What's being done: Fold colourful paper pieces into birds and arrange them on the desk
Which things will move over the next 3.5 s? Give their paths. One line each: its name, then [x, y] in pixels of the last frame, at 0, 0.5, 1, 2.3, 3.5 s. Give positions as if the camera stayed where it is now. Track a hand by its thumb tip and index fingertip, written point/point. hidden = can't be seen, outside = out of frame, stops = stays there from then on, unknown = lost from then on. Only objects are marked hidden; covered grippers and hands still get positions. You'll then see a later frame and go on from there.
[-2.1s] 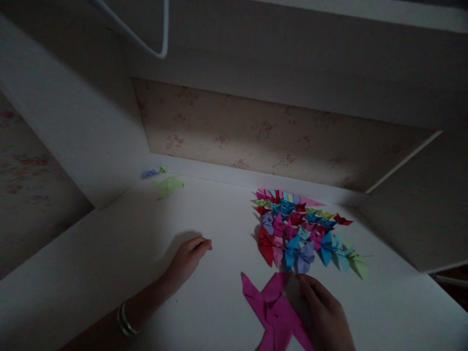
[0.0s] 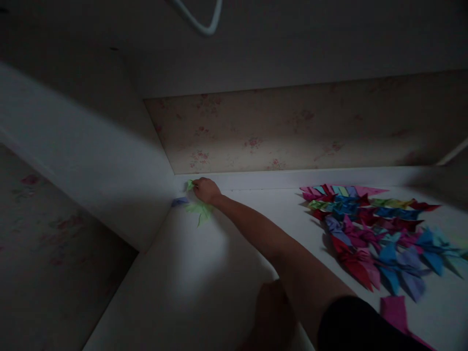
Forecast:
small light green origami bird: [190, 185] [286, 220] [358, 321] [335, 311] [387, 293]
left hand: [302, 285]/[307, 306] [306, 289]/[304, 308] [338, 309]/[326, 296] [318, 305]/[310, 305] [321, 309]/[310, 299]
right hand: [195, 188]/[194, 187] [284, 220]/[280, 217] [359, 320]/[349, 316] [346, 316]/[344, 324] [410, 296]/[387, 291]

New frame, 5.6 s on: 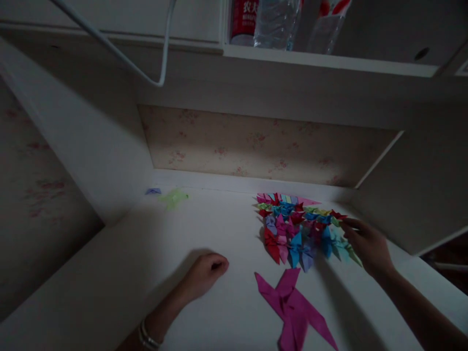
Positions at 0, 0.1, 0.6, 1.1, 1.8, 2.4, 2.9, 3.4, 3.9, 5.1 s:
large light green paper pinwheel: [173, 198] [173, 198] [173, 198] [177, 197] [190, 199] [251, 278] [250, 281] [252, 282] [253, 284] [340, 330]
left hand: [227, 264]/[229, 270] [223, 257]/[225, 261] [175, 212]/[171, 212] [175, 205]/[172, 207] [183, 205]/[183, 207] [226, 254]/[229, 250] [240, 273]/[228, 240] [242, 271]/[241, 262] [244, 273]/[243, 268] [317, 295]/[311, 283]

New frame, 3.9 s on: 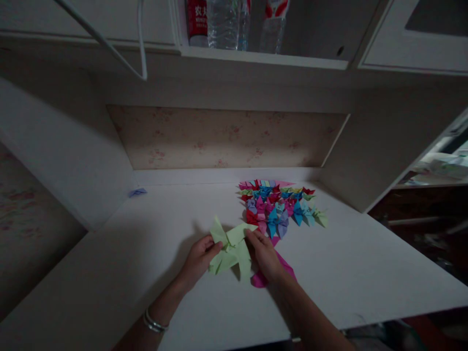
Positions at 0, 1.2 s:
large light green paper pinwheel: [231, 248] [302, 270]
left hand: [226, 244]/[227, 243] [288, 253]/[284, 245]
right hand: [254, 229]/[249, 234] [353, 265]/[352, 264]

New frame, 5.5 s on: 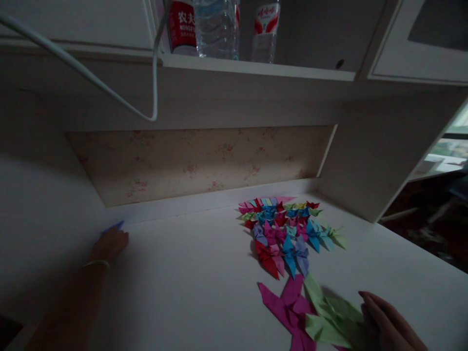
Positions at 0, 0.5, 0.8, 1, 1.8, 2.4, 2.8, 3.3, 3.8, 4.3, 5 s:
small lavender origami bird: hidden hidden hidden [160, 240] [241, 307] [241, 312] [240, 306] [233, 321] [232, 302] [238, 292] [238, 297]

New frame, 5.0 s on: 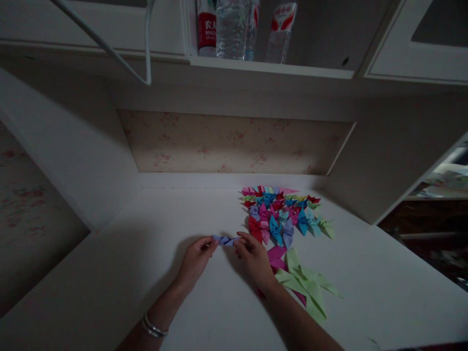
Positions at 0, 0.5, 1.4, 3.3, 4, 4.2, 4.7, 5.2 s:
small lavender origami bird: [225, 241] [226, 240] [225, 242] hidden hidden hidden [314, 211] [314, 211]
left hand: [219, 240]/[220, 243] [219, 240]/[219, 245] [220, 244]/[219, 248] [225, 253]/[227, 258] [225, 252]/[227, 256] [225, 253]/[227, 256] [218, 254]/[224, 255] [214, 258]/[224, 255]
right hand: [236, 242]/[235, 235] [235, 242]/[233, 250] [237, 241]/[234, 244] unknown

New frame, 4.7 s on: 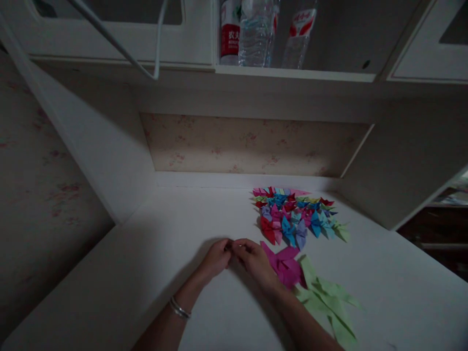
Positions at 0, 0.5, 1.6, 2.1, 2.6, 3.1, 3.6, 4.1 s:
right hand: [235, 244]/[231, 248] [229, 251]/[221, 252] [227, 251]/[220, 252] [227, 250]/[220, 251] [227, 251]/[219, 251] stops

